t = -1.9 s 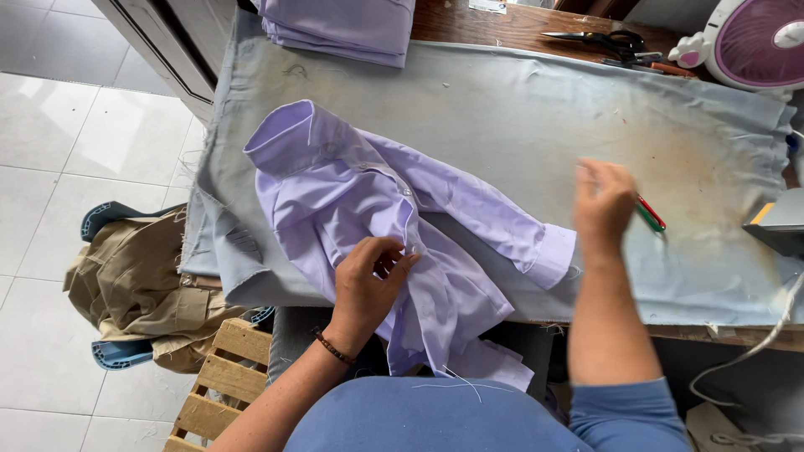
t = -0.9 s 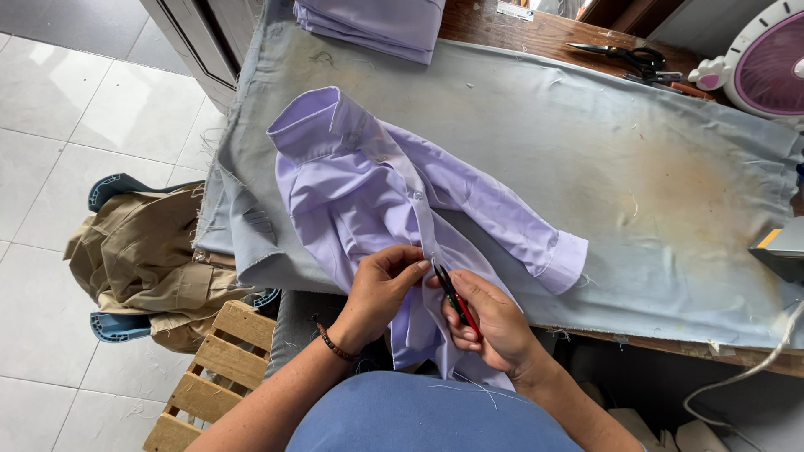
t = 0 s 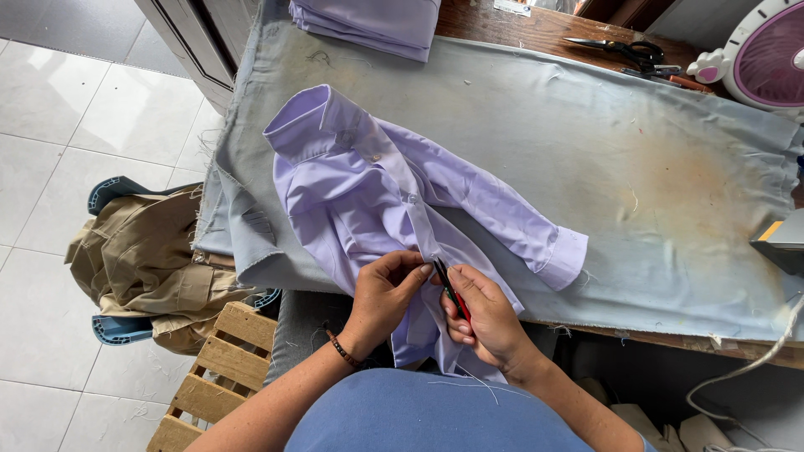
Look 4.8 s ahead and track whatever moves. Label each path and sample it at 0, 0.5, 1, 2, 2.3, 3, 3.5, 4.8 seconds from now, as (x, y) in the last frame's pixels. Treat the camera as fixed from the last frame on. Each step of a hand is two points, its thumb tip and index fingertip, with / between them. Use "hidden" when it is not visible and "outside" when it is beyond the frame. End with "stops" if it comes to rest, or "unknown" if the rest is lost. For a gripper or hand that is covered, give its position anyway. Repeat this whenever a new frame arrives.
red and green thread snips: (454, 293) (448, 291) (456, 280) (472, 258) (462, 258) (465, 269) (479, 255) (459, 256)
right hand: (452, 270)/(433, 279) (443, 268)/(431, 279) (447, 272)/(449, 268) (439, 267)/(449, 255) (439, 261)/(442, 259) (440, 264)/(437, 260) (448, 252)/(446, 254) (424, 263)/(430, 251)

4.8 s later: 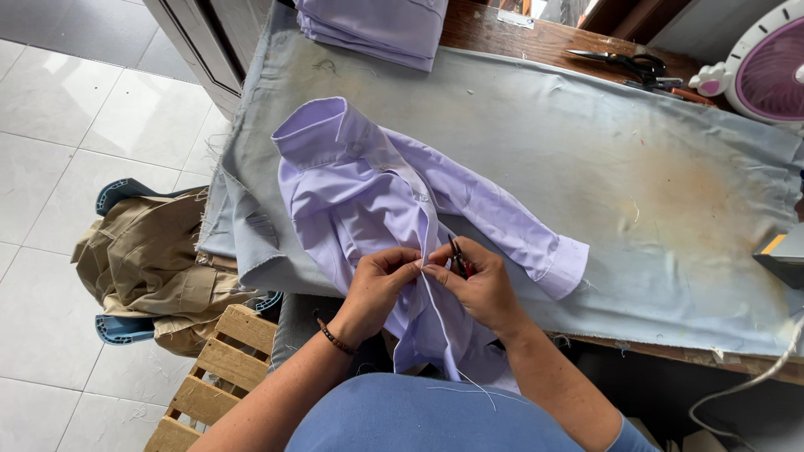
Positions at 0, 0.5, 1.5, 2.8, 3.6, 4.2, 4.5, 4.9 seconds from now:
lavender long-sleeved shirt: (407, 230) (403, 229) (404, 224) (425, 232) stops
red and green thread snips: (459, 260) (439, 272) (468, 246) (508, 282) (512, 281) (486, 293) stops
left hand: (430, 259)/(430, 258) (415, 256)/(425, 263) (426, 239)/(430, 249) (468, 271)/(460, 273) (471, 274)/(469, 271) (458, 271)/(456, 270) (452, 267)/(452, 265) (461, 267)/(456, 264)
right hand: (425, 267)/(431, 255) (417, 270)/(419, 254) (431, 246)/(433, 235) (479, 273)/(480, 276) (471, 277)/(472, 275) (458, 281)/(461, 275) (450, 282)/(457, 266) (452, 277)/(458, 259)

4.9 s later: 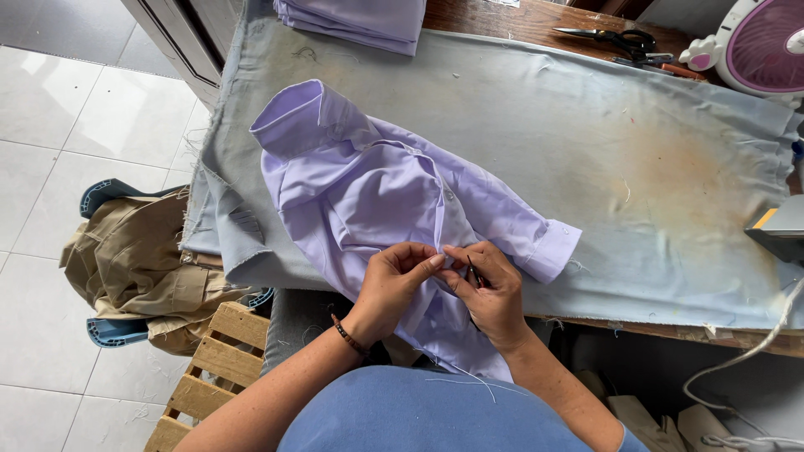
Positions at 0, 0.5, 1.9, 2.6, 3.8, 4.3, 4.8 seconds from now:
lavender long-sleeved shirt: (407, 220) (406, 220) (404, 219) (403, 213) (382, 223) (463, 225) (568, 241)
red and green thread snips: (475, 275) (470, 279) (468, 274) (479, 252) (615, 230) stops
left hand: (450, 256)/(445, 253) (442, 254)/(443, 263) (442, 252)/(442, 261) (438, 249)/(441, 261) (276, 171)/(273, 170) (378, 174)/(359, 174) (544, 246)/(516, 246)
right hand: (440, 266)/(445, 248) (436, 270)/(444, 249) (433, 268)/(440, 250) (437, 258)/(441, 242) (369, 128)/(373, 111) (605, 131)/(603, 127) (696, 62)/(690, 43)

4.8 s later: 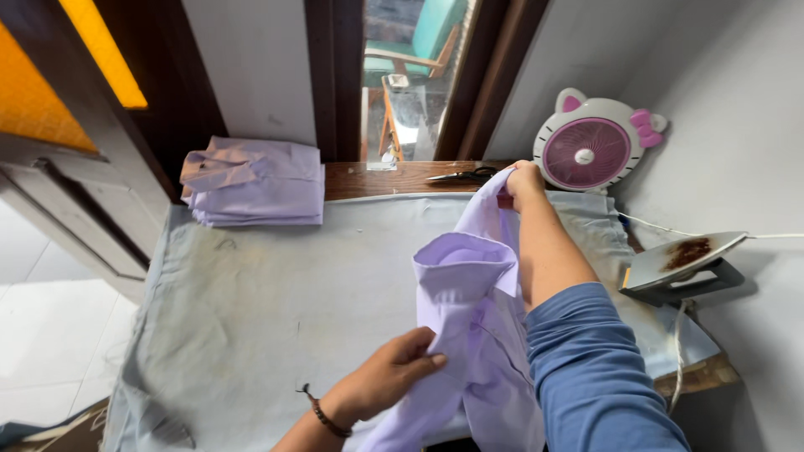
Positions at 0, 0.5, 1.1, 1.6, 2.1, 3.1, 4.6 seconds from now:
lavender long-sleeved shirt: (475, 339) (553, 263) (403, 278) (411, 269) (404, 287) (397, 307) (399, 310)
red and green thread snips: (518, 311) (518, 311) (518, 311) (555, 274) (574, 271) stops
left hand: (445, 357)/(423, 364) (572, 308)/(571, 301) (363, 358)/(346, 347) (353, 356)/(316, 328) (319, 375)/(303, 340) (255, 326)/(236, 309) (285, 295)/(281, 296)
right hand: (510, 182)/(501, 172) (596, 93)/(587, 89) (434, 192)/(429, 182) (556, 289)/(555, 274) (554, 301)/(559, 307) (547, 330)/(553, 323) (295, 303)/(300, 296)

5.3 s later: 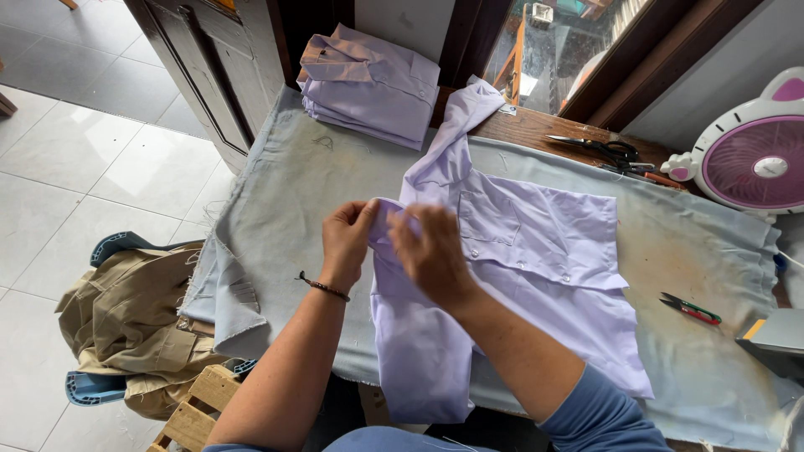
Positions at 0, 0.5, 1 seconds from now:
left hand: (376, 202)/(379, 207) (390, 239)/(381, 234) (378, 232)/(393, 232)
right hand: (394, 231)/(395, 220) (417, 220)/(411, 202) (419, 234)/(410, 214)

